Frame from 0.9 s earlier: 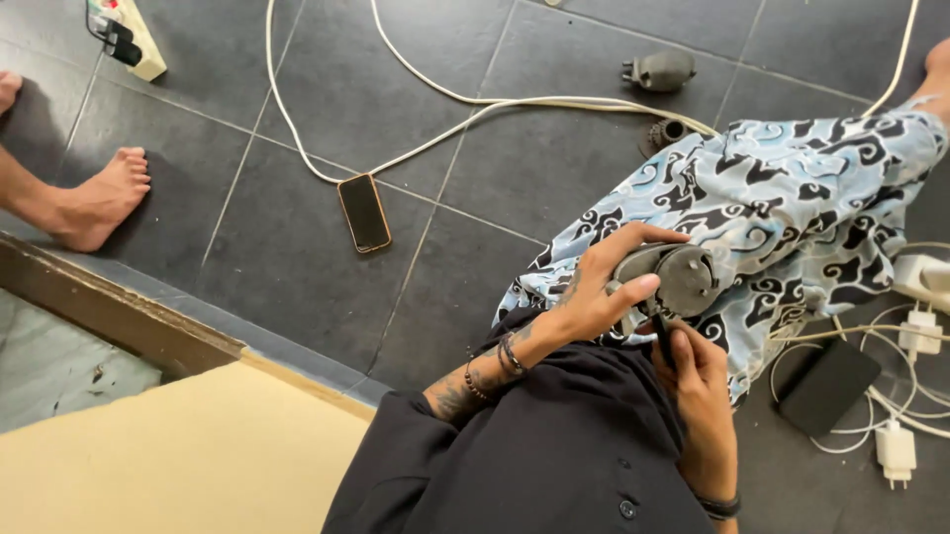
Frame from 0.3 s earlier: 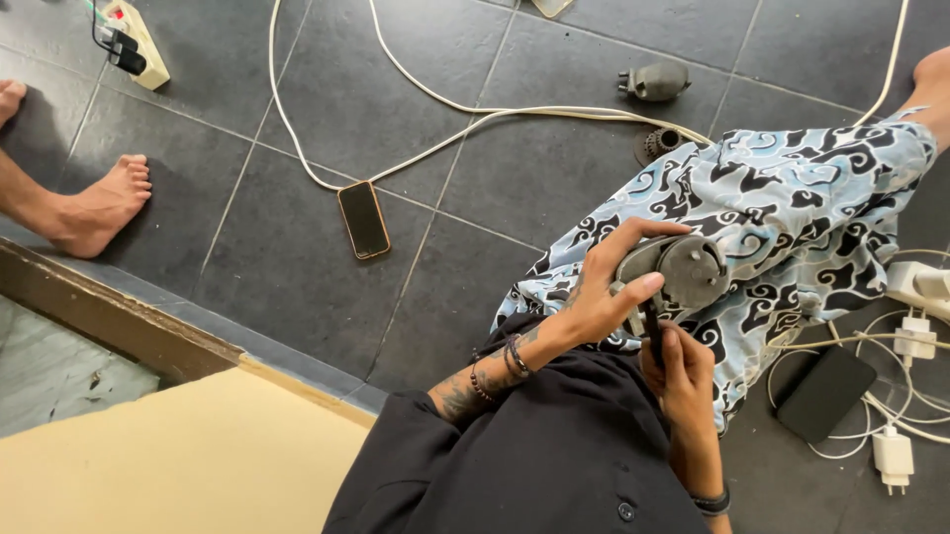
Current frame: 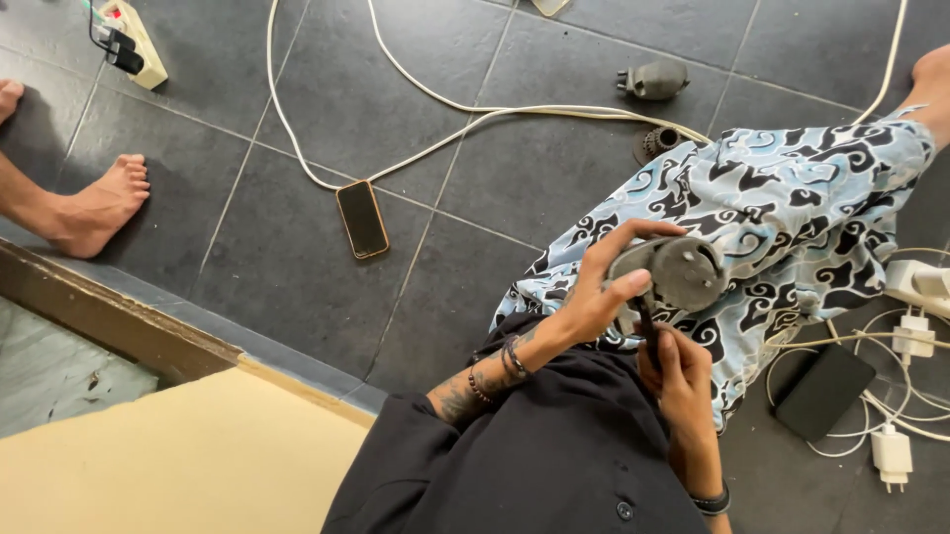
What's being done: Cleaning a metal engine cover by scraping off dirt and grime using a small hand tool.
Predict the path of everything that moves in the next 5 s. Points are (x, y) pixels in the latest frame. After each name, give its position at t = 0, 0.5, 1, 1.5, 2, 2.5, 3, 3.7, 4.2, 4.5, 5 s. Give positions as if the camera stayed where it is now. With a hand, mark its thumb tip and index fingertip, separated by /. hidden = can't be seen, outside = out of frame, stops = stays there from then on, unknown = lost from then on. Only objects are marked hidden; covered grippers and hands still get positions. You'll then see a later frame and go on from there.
gray metal engine cover: (668, 277) (648, 262) (633, 257) (638, 262) (617, 259) (584, 224) (588, 220) (607, 273) (614, 287) (617, 290) (625, 268)
small black brush: (649, 329) (636, 318) (630, 324) (634, 320) (664, 328) (761, 290) (695, 289) (670, 297) (698, 309) (681, 324) (737, 287)
left hand: (648, 274)/(682, 222) (619, 250)/(653, 217) (590, 247)/(637, 196) (596, 255)/(643, 203) (573, 261)/(619, 213) (535, 208)/(597, 190) (538, 245)/(596, 186) (562, 322)/(640, 231) (555, 320)/(660, 249) (558, 320)/(662, 257) (582, 296)/(655, 219)
right hand: (669, 333)/(631, 335) (659, 331)/(620, 333) (655, 332)/(620, 342) (655, 325)/(616, 334) (672, 349)/(642, 370) (738, 329)/(700, 321) (718, 303)/(712, 297) (701, 310)/(716, 292) (716, 320)/(752, 298) (686, 334)/(721, 311) (755, 302)/(757, 292)

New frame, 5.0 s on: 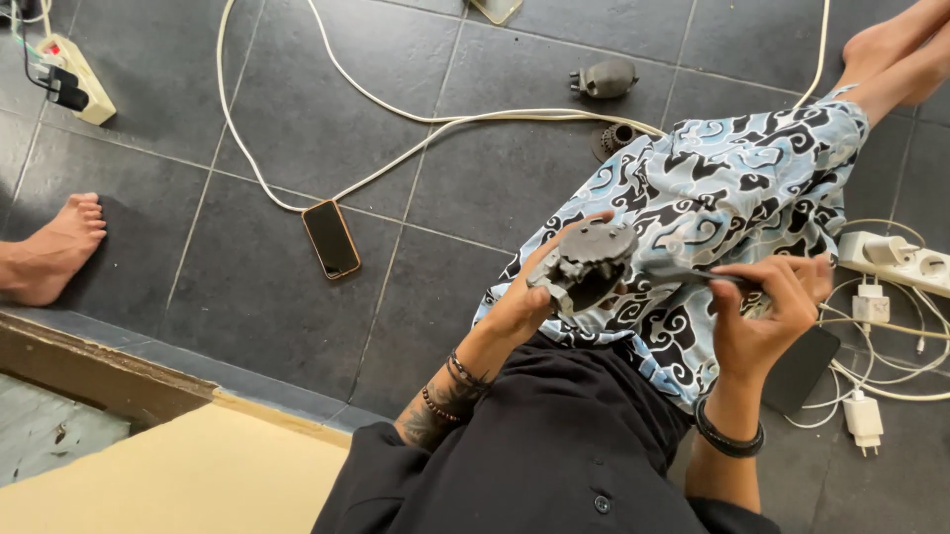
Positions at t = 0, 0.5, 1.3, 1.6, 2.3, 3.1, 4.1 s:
gray metal engine cover: (583, 266) (584, 272) (643, 282) (638, 305) (594, 293) (596, 284) (592, 270)
small black brush: (695, 273) (764, 323) (714, 285) (719, 300) (688, 346) (662, 317) (654, 310)
left hand: (543, 297)/(610, 214) (605, 353)/(594, 205) (665, 335)/(674, 228) (650, 384)/(663, 239) (550, 384)/(603, 184) (549, 349)/(592, 177) (612, 334)/(581, 195)
right hand: (712, 287)/(715, 276) (718, 350)/(676, 288) (665, 321)/(629, 284) (658, 342)/(629, 293) (640, 411)/(620, 297) (667, 333)/(649, 317) (665, 322)/(673, 307)

